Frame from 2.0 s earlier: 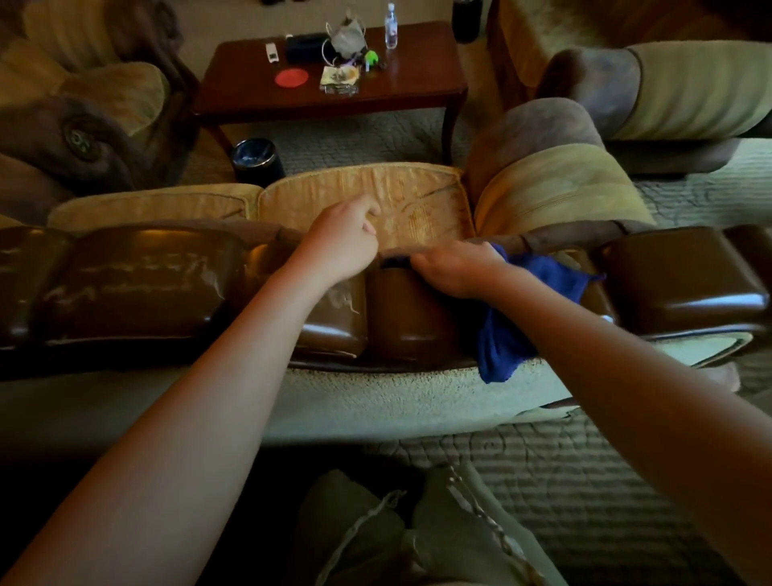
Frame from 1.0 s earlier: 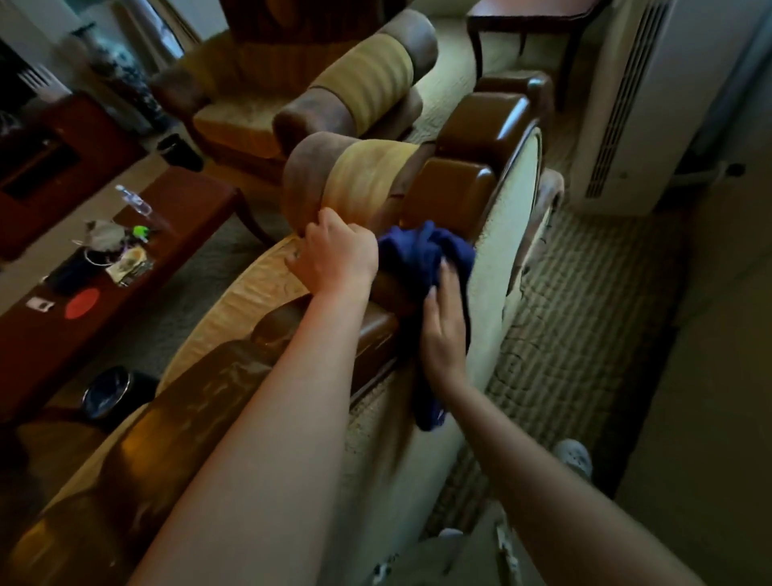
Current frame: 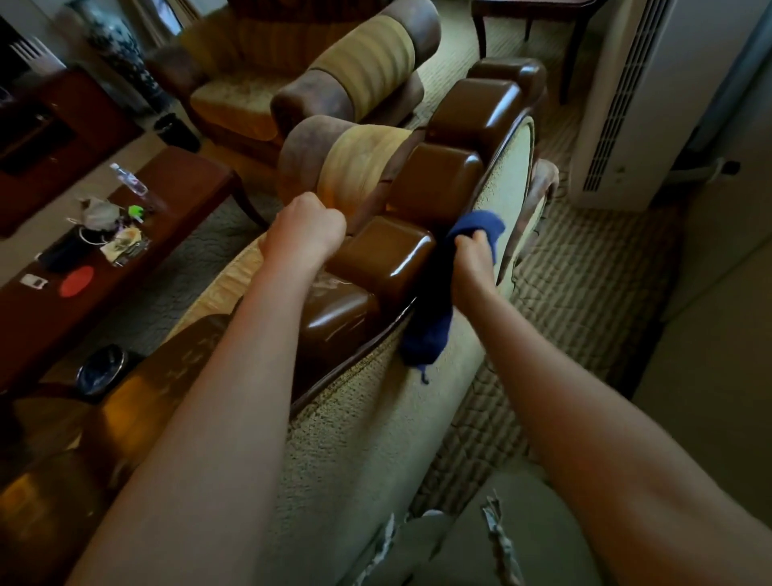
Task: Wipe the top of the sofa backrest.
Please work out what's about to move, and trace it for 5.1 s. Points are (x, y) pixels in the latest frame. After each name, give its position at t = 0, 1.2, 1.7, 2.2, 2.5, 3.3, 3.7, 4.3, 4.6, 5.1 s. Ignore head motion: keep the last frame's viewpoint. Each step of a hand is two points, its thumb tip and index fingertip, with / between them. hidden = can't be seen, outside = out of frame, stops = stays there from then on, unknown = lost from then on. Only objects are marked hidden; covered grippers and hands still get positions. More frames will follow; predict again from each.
dark blue cleaning cloth: (444, 284) (368, 295) (390, 306) (359, 283) (370, 273) (373, 280) (345, 292) (352, 289) (376, 283) (380, 282)
left hand: (322, 219)/(325, 214) (219, 285)/(230, 277) (214, 286)/(220, 280) (190, 304)/(204, 303) (189, 306)/(185, 287) (179, 303)/(169, 285) (167, 298)/(172, 287) (170, 303)/(175, 285) (170, 303)/(172, 282) (173, 309)/(177, 283)
right hand: (457, 242)/(453, 228) (308, 256)/(318, 281) (271, 263)/(291, 284) (222, 299)/(252, 317) (280, 266)/(299, 280) (227, 288)/(254, 311) (200, 296)/(233, 312) (212, 289)/(243, 304) (279, 264)/(299, 284) (274, 269)/(291, 287)

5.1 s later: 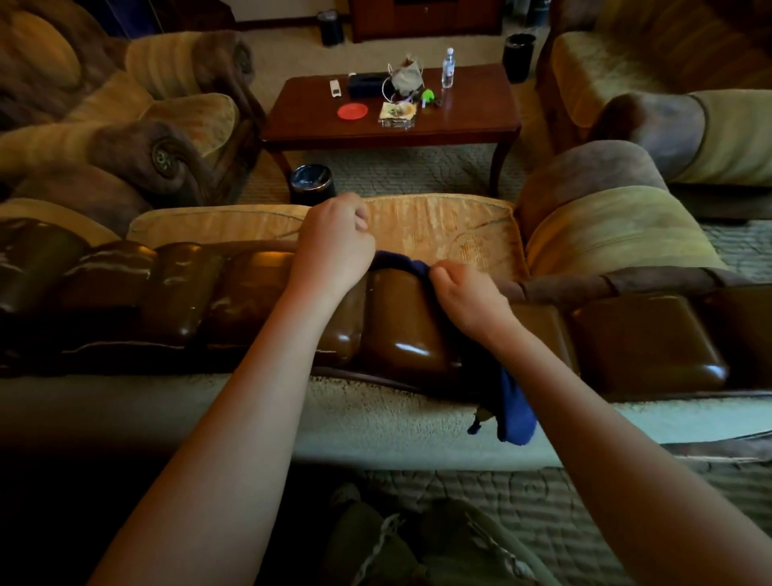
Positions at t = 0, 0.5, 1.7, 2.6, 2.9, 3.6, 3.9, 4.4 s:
dark blue cleaning cloth: (489, 362) (475, 364) (365, 290) (389, 345) (393, 298) (375, 304) (387, 303) (297, 315)
left hand: (346, 230)/(367, 213) (360, 232)/(377, 228) (364, 241)/(374, 260) (315, 233)/(309, 255) (289, 231)/(286, 253) (298, 230)/(286, 250) (283, 226)/(280, 249) (297, 233)/(309, 251)
right hand: (432, 266)/(428, 290) (396, 248)/(397, 270) (343, 296)/(347, 272) (297, 221)/(323, 245) (260, 219)/(282, 235) (306, 231)/(333, 239) (274, 221)/(295, 235) (248, 255)/(279, 230)

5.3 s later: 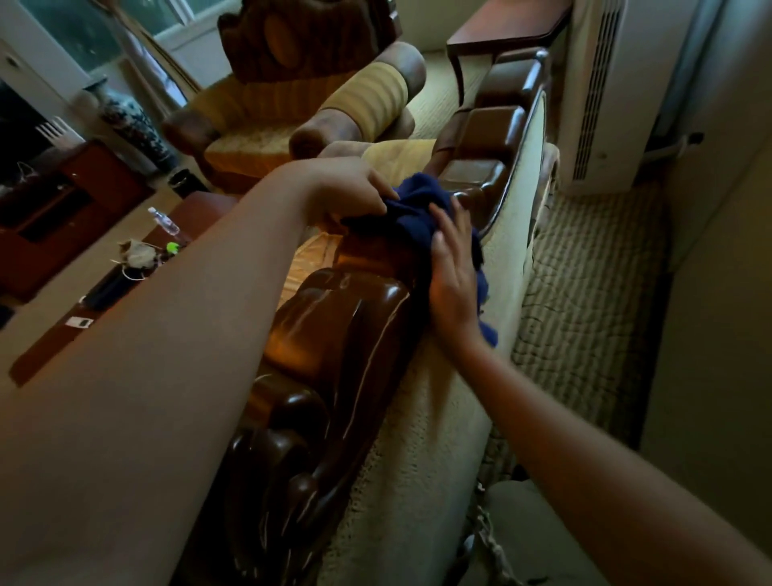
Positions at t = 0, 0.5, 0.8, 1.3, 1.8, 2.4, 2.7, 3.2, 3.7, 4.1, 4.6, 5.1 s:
dark blue cleaning cloth: (428, 224) (435, 224) (445, 207) (451, 272) (440, 251) (414, 269) (376, 260) (378, 275) (392, 278) (383, 283) (381, 286) (414, 247)
left hand: (384, 208)/(407, 201) (406, 199)/(404, 208) (414, 204)/(422, 195) (446, 200)/(451, 194) (444, 209)/(443, 208) (299, 247)/(309, 256) (259, 275)/(274, 280) (233, 331)/(239, 356) (175, 333)/(191, 330) (145, 343)/(164, 329) (147, 352)/(174, 322) (165, 347)/(192, 312)
right hand: (435, 237)/(429, 206) (431, 267)/(428, 230) (452, 218)/(444, 196) (455, 236)/(453, 219) (425, 305)/(437, 270) (326, 217)/(337, 236) (225, 314)/(242, 323) (257, 301)/(270, 320) (263, 307)/(285, 319) (238, 343)/(250, 360) (228, 348)/(232, 364) (290, 265)/(315, 287)

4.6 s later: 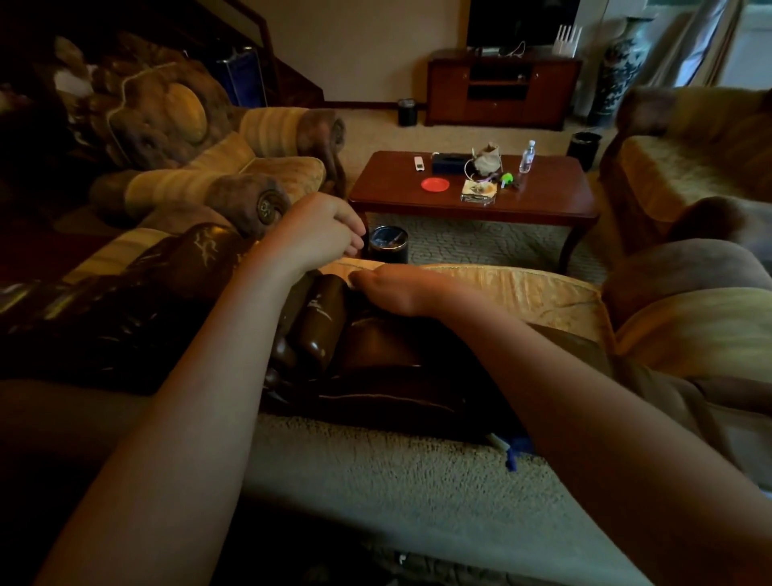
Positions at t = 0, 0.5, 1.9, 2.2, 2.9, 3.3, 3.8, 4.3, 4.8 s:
dark blue cleaning cloth: (482, 381) (530, 402) (503, 388) (477, 414) (386, 381) (307, 393) (337, 386) (481, 384) (413, 353)
left hand: (336, 233)/(365, 234) (344, 240)/(372, 241) (354, 235)/(381, 230) (348, 238)/(384, 235) (339, 238)/(356, 247) (361, 243)/(383, 256) (350, 240)/(369, 257) (343, 269)/(354, 282) (381, 250)/(426, 253)
right hand: (361, 278)/(359, 287) (439, 289)/(440, 319) (431, 302)/(427, 319) (363, 281)/(373, 300) (335, 258)/(340, 213) (306, 258)/(326, 269) (314, 247)/(327, 277) (430, 307)/(446, 324) (383, 270)/(388, 295)

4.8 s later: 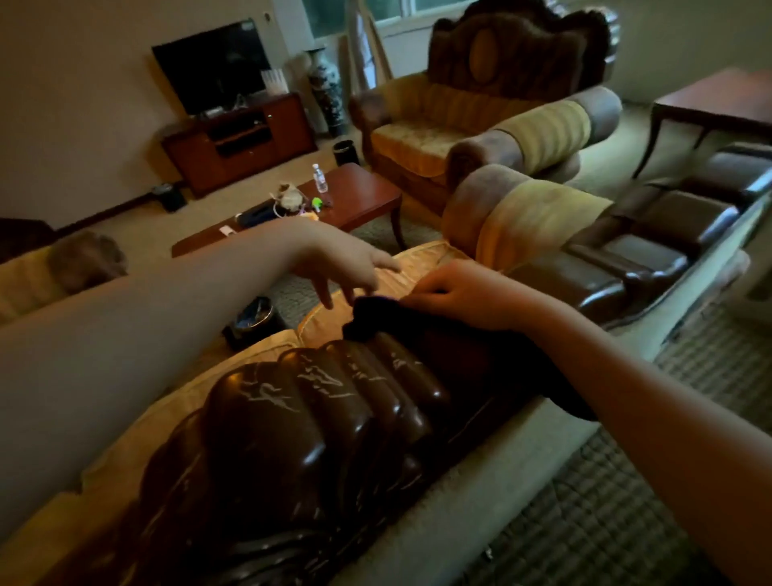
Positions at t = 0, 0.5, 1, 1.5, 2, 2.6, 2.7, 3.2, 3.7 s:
dark blue cleaning cloth: (482, 344) (539, 358) (543, 370) (535, 403) (513, 413) (537, 421) (551, 427) (506, 449) (457, 446)
left hand: (375, 289)/(403, 269) (485, 368)/(524, 324) (465, 372)/(521, 320) (466, 373)/(523, 323) (461, 376)/(524, 333) (463, 375)/(521, 329) (462, 376)/(522, 328) (465, 373)/(523, 327) (453, 380)/(517, 345)
right hand: (402, 301)/(416, 320) (486, 395)/(506, 355) (521, 364)/(549, 337) (531, 335)/(543, 312) (520, 344)/(529, 322) (564, 349)/(578, 326) (577, 359)/(590, 335) (551, 381)/(563, 356) (476, 395)/(485, 370)

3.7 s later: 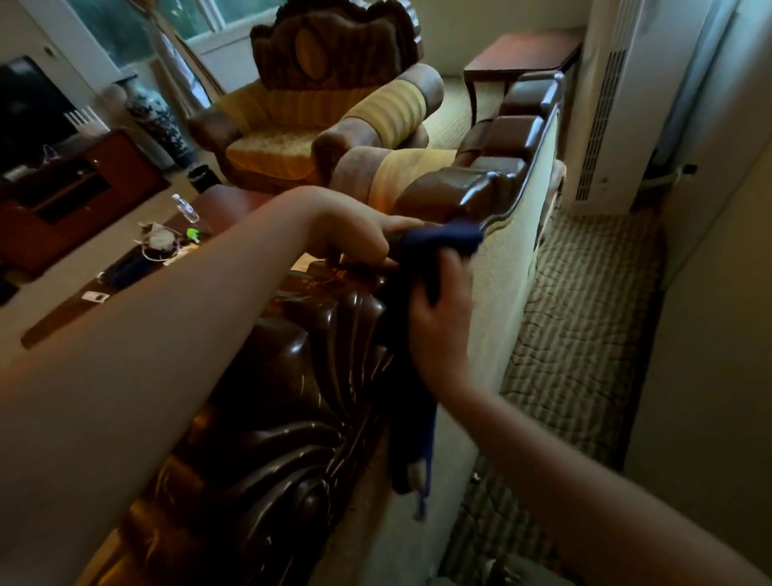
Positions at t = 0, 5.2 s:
dark blue cleaning cloth: (416, 326) (251, 310)
left hand: (393, 277)/(430, 235) (257, 298)/(267, 276)
right hand: (416, 276)/(415, 259) (225, 258)/(249, 271)

